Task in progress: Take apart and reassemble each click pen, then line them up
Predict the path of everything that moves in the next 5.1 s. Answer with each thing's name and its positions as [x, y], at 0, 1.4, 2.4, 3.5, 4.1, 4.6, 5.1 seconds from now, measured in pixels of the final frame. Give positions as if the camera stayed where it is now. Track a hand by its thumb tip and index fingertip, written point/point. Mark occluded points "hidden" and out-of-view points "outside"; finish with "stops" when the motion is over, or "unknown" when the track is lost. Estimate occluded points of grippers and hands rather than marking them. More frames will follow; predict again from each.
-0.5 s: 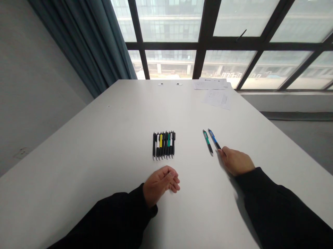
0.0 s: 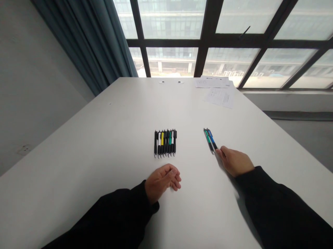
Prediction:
black click pen: [175, 142] [183, 140] [190, 163] [187, 164] [185, 162] stops
left hand: [178, 169]/[178, 176] [179, 173]/[171, 198] [170, 162]/[169, 162] [172, 170]/[169, 164] [169, 163]/[167, 161] [167, 163]/[166, 161] [165, 160]/[164, 163]
right hand: [217, 151]/[222, 157] [191, 148]/[192, 151] [211, 165]/[217, 168] [205, 165]/[207, 161] [203, 165]/[205, 162] [203, 165]/[204, 162] [203, 163]/[203, 165]

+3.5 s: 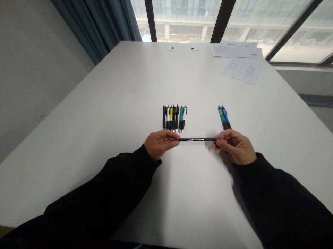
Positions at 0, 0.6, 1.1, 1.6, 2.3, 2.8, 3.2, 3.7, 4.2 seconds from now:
black click pen: [198, 140] [196, 137] [194, 137] [195, 137] [195, 138] [194, 136] [176, 153] [171, 156] [171, 156]
left hand: [181, 144]/[178, 138] [178, 138]/[176, 135] [176, 137]/[175, 135] [174, 135]/[172, 138] [175, 134]/[173, 141] [173, 130]/[173, 138] [192, 155]/[187, 153] [190, 154]/[180, 165] [190, 155]/[185, 165]
right hand: [217, 142]/[219, 138] [215, 142]/[216, 139] [214, 142]/[215, 139] [214, 140]/[213, 142] [216, 137]/[215, 145] [214, 138]/[214, 146] [200, 151]/[201, 160] [197, 157]/[197, 159] [197, 159]/[196, 152]

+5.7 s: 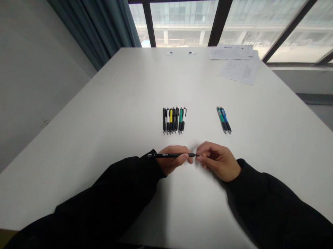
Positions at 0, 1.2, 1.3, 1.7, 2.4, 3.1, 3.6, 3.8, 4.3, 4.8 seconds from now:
black click pen: [172, 155] [168, 144] stops
silver pen tip cone: [198, 155] [201, 148] stops
small metal spring: hidden [194, 151] [195, 151] [200, 154] [201, 151] stops
left hand: [189, 155]/[191, 164] [185, 143]/[191, 151] [185, 144]/[193, 151] [184, 144]/[191, 153] stops
right hand: [197, 159]/[199, 155] [200, 153]/[199, 146] [199, 156]/[197, 150] [200, 156]/[201, 157] [208, 154]/[207, 155] [207, 155]/[206, 155] [207, 153]/[206, 153] [207, 153]/[206, 153] [208, 153]/[207, 153] [204, 162]/[202, 157]

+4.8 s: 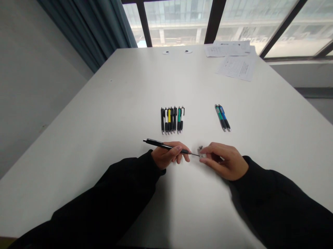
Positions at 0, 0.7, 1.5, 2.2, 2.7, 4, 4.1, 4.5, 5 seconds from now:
black click pen: [166, 147] [156, 140] [159, 143] [189, 160] [200, 152] stops
thin ink refill: [195, 154] [198, 153] [199, 151] stops
left hand: [183, 146]/[190, 153] [171, 134]/[181, 142] [174, 138]/[184, 143] [192, 174]/[196, 144] [186, 153]/[186, 151] [182, 152]/[184, 148] [182, 152]/[184, 148] [179, 150]/[184, 148] [183, 154]/[184, 151]
right hand: [203, 161]/[201, 156] [214, 155]/[212, 152] [214, 153]/[214, 153] [206, 160]/[203, 158] [215, 157]/[212, 153] [219, 154]/[217, 152] stops

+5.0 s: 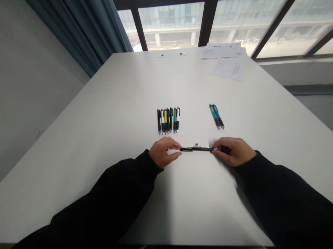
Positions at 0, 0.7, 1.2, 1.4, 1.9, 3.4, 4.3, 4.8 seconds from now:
black click pen: [196, 149] [195, 150] [189, 175] [189, 169] [188, 168] [188, 173] [189, 168] [188, 169]
left hand: [179, 152]/[180, 149] [176, 148]/[179, 145] [197, 174]/[202, 167] [194, 168]/[195, 163] [191, 167]/[191, 162] [194, 174]/[196, 170] [193, 168]/[195, 165] [192, 167]/[194, 164]
right hand: [215, 151]/[213, 150] [214, 151]/[213, 151] [206, 159]/[205, 160] [205, 157]/[203, 148] [212, 146]/[211, 147] [203, 158]/[203, 158] [203, 153]/[203, 147] [202, 149]/[204, 152]

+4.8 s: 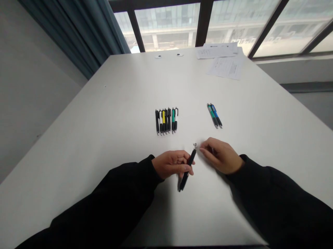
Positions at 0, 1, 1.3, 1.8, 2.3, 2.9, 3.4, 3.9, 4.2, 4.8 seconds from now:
silver pen tip cone: [195, 144] [195, 144] [195, 144] [195, 144] [195, 144] [195, 144] [195, 144] [205, 148] [202, 153] [201, 157]
small metal spring: [198, 148] [205, 148] [203, 150] [202, 151] [203, 153] [200, 152] [192, 147] [200, 152] [200, 155] hidden
left hand: [192, 169]/[193, 165] [193, 171]/[195, 167] [193, 172]/[195, 168] [193, 173]/[195, 168] [193, 173]/[195, 169] [193, 172]/[194, 168] [190, 169]/[194, 165] [192, 172]/[194, 171] [191, 172]/[193, 172] [192, 173]/[192, 172]
right hand: [202, 150]/[203, 152] [207, 144]/[209, 151] [205, 147]/[208, 152] [205, 149]/[206, 152] [204, 149]/[203, 154] [203, 155]/[201, 155] [198, 154]/[191, 143] [206, 149]/[203, 146] [204, 153]/[201, 152] [202, 159]/[202, 161]

